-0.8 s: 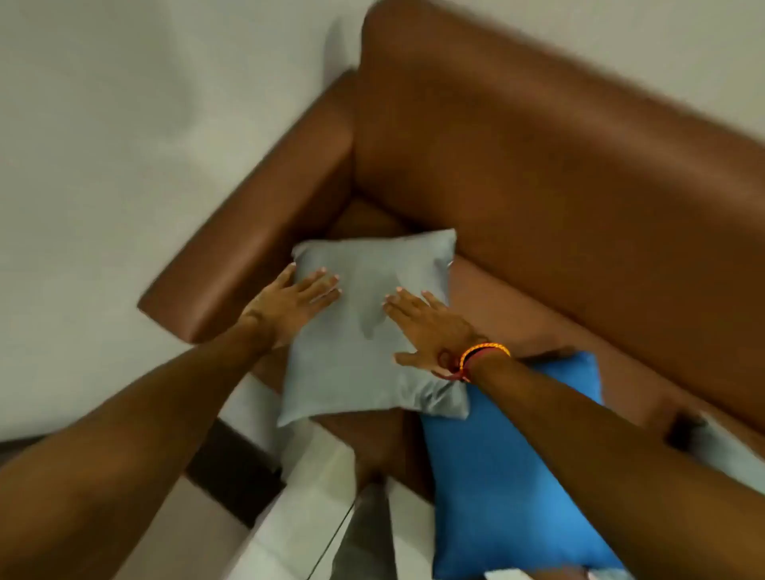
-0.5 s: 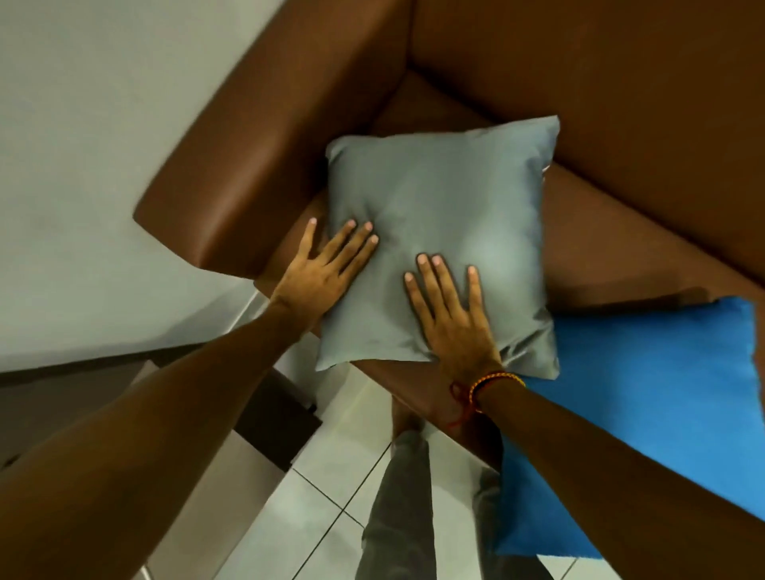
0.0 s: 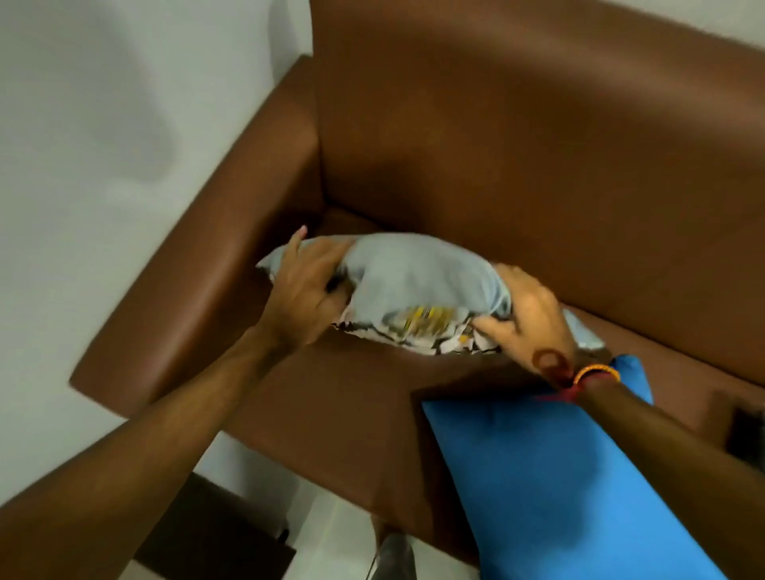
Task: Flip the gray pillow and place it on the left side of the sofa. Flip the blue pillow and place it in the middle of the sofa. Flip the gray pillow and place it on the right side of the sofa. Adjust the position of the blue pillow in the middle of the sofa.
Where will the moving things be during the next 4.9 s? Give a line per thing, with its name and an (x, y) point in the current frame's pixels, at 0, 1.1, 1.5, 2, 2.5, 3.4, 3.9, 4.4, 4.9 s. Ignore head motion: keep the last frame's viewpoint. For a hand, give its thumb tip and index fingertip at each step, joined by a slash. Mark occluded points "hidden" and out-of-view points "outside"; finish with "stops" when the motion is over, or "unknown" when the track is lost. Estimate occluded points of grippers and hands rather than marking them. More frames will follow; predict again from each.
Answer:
gray pillow with cream floral side: (412, 293) (414, 211) stops
blue pillow with navy patterned side: (562, 490) (562, 490) (578, 495) (704, 427) (688, 300) (641, 308) stops
left hand: (352, 272)/(355, 246) (502, 424)/(521, 373) (498, 522)/(521, 465) (621, 405)/(625, 372) (656, 234)/(602, 258) outside outside outside outside
right hand: (472, 313)/(473, 274) (542, 410)/(539, 352) outside/(589, 534) outside outside outside outside outside outside

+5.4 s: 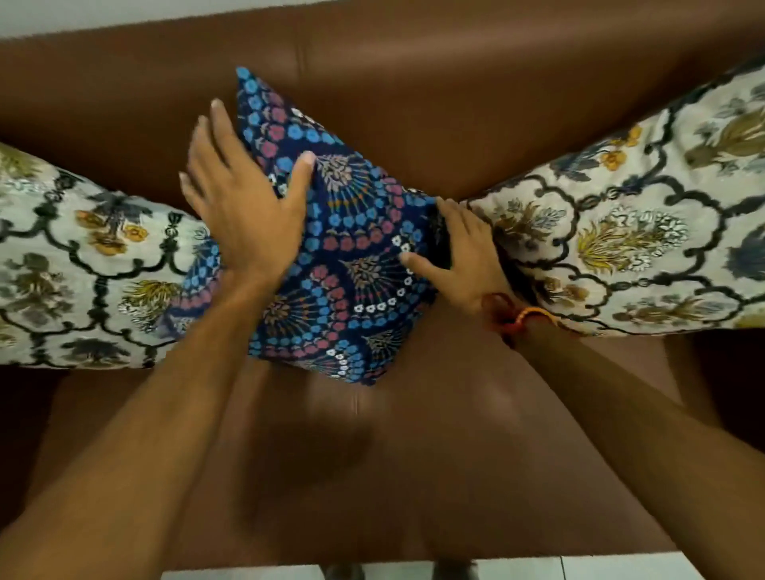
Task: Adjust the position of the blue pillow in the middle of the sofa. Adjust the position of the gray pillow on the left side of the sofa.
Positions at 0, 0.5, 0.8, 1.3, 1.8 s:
blue pillow with navy patterned side: (329, 257) (333, 244) (346, 211) (349, 202) (341, 209)
left hand: (308, 150)/(220, 115) (309, 155)/(285, 163) (329, 108)/(302, 116) (350, 202)/(323, 151) (212, 203)/(172, 168)
right hand: (399, 258)/(437, 201) (391, 298)/(455, 231) (402, 256)/(478, 196) (365, 211)/(380, 150) (358, 166)/(399, 107)

